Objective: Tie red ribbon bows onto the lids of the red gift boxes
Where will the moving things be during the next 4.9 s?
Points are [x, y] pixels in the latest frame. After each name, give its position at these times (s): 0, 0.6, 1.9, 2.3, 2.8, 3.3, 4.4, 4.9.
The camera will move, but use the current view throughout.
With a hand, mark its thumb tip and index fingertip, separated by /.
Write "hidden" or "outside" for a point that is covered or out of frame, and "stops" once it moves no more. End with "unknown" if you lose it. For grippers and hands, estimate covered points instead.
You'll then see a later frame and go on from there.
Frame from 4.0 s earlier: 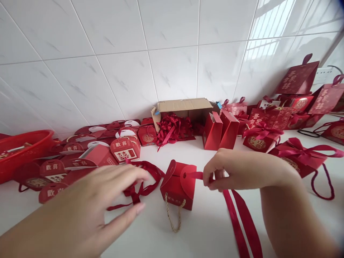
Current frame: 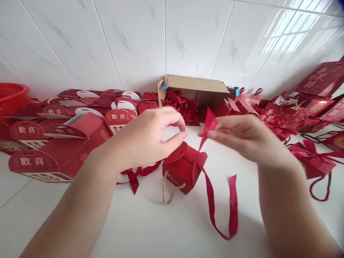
small red gift box with gold rope handle: [182, 168] [178, 168] [181, 176] [180, 176] [182, 175] [182, 178] [181, 177] [177, 195]
red satin ribbon: [203, 161] [204, 163] [190, 180] [190, 180] [201, 170] [197, 170] [202, 163] [194, 177]
left hand: [186, 137]/[182, 137] [171, 153]/[170, 149] [171, 150]/[170, 155] [169, 146]/[163, 150] [149, 94]/[152, 90] [175, 164]/[170, 148] [134, 155]/[134, 161] [119, 180]/[110, 201]
right hand: [207, 139]/[202, 145] [220, 125]/[215, 143] [180, 152]/[192, 158] [176, 151]/[191, 158] [195, 152]/[204, 159] [198, 176]/[201, 163] [233, 163]/[229, 168] [232, 171]/[231, 178]

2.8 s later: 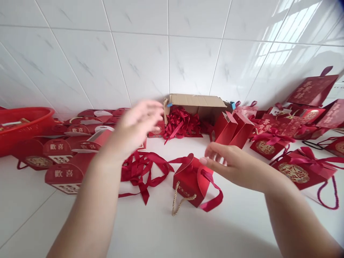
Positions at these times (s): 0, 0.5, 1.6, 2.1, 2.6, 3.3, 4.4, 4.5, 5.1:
small red gift box with gold rope handle: [191, 181] [192, 184] [190, 184] [188, 200] stops
red satin ribbon: [207, 176] [204, 177] [208, 169] [202, 183] [196, 183] [208, 182] [235, 204] [241, 206] [252, 217]
left hand: [164, 116]/[165, 112] [185, 172]/[178, 158] [149, 165]/[149, 170] [138, 186]/[132, 205] [158, 238]/[165, 215] [132, 167]/[134, 162] [172, 109]/[182, 106] [176, 104]/[186, 100] [205, 97]/[196, 97]
right hand: [201, 160]/[209, 166] [205, 183]/[207, 171] [235, 169]/[232, 174] [235, 176]/[235, 184] [218, 200]/[217, 207] [233, 168]/[222, 165] [246, 119]/[230, 133] [248, 116]/[230, 134] [248, 108]/[229, 107]

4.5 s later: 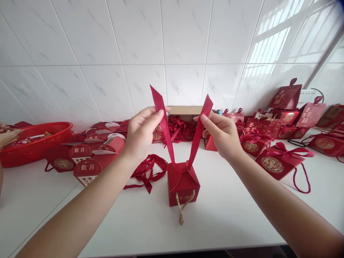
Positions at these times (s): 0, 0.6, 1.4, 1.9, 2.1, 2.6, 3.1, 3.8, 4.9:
red satin ribbon: [192, 156] [192, 155] [193, 152] [183, 134] [180, 141] [175, 135] [181, 172] stops
left hand: [164, 112]/[169, 110] [176, 108]/[173, 108] [175, 105]/[168, 105] [190, 136]/[184, 122] [182, 135]/[183, 122] [172, 125]/[176, 122] [131, 166]/[137, 167] [171, 174]/[166, 170] [178, 176]/[167, 176]
right hand: [201, 116]/[198, 128] [196, 112]/[189, 112] [199, 111]/[193, 111] [188, 133]/[183, 136] [188, 135]/[181, 140] [192, 137]/[181, 136] [242, 177]/[238, 177] [192, 172]/[199, 182] [193, 173]/[205, 180]

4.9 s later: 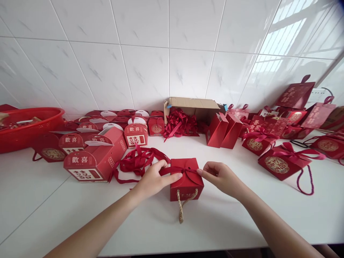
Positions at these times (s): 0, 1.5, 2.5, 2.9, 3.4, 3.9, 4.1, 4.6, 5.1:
red satin ribbon: [184, 171] [202, 166] [189, 165] [188, 163] [189, 166] [190, 161] [188, 162] [185, 164] [186, 165]
left hand: [181, 174]/[168, 173] [188, 165]/[191, 165] [178, 166]/[168, 165] [178, 165]/[167, 175] [208, 147]/[205, 162] [187, 162]/[185, 164] [185, 161]/[182, 166] [181, 168]/[183, 170] [183, 165]/[184, 162]
right hand: [198, 171]/[210, 179] [210, 169]/[210, 174] [192, 165]/[189, 169] [190, 164]/[188, 169] [189, 171]/[189, 177] [190, 163]/[192, 174] [190, 162]/[198, 161] [192, 166]/[187, 165] [189, 169]/[185, 170]

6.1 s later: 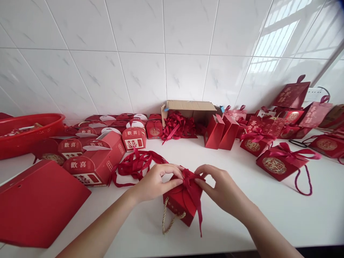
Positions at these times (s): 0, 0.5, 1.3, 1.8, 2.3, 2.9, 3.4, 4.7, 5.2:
small red gift box with gold rope handle: [183, 199] [185, 206] [184, 206] [185, 204] stops
red satin ribbon: [188, 178] [191, 187] [191, 192] [190, 191] [192, 191] [192, 184] stops
left hand: [183, 181]/[184, 183] [186, 185]/[188, 188] [188, 183]/[185, 189] [186, 184]/[179, 188] [190, 189]/[180, 185] [192, 177]/[182, 186] [192, 182]/[184, 188] stops
right hand: [197, 177]/[195, 178] [189, 177]/[191, 174] [199, 182]/[184, 196] [198, 183]/[184, 196] [198, 182]/[188, 201] [197, 181]/[195, 178] [197, 181]/[195, 175] [197, 171]/[198, 180] [198, 170]/[198, 180]

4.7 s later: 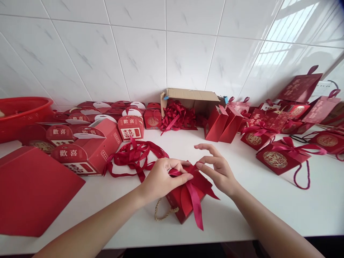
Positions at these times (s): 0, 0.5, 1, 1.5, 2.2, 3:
small red gift box with gold rope handle: [185, 196] [186, 196] [187, 197] [187, 200] [189, 204] [184, 206]
red satin ribbon: [190, 178] [191, 179] [190, 179] [190, 179] [191, 188] [186, 191]
left hand: [192, 176]/[183, 181] [191, 176]/[181, 180] [190, 176]/[170, 176] [192, 176]/[177, 182] [194, 186]/[174, 185] [180, 174]/[171, 190]
right hand: [198, 163]/[197, 172] [198, 162]/[198, 172] [199, 163]/[199, 171] [197, 163]/[195, 170] [195, 162]/[195, 171] [185, 191]/[184, 187]

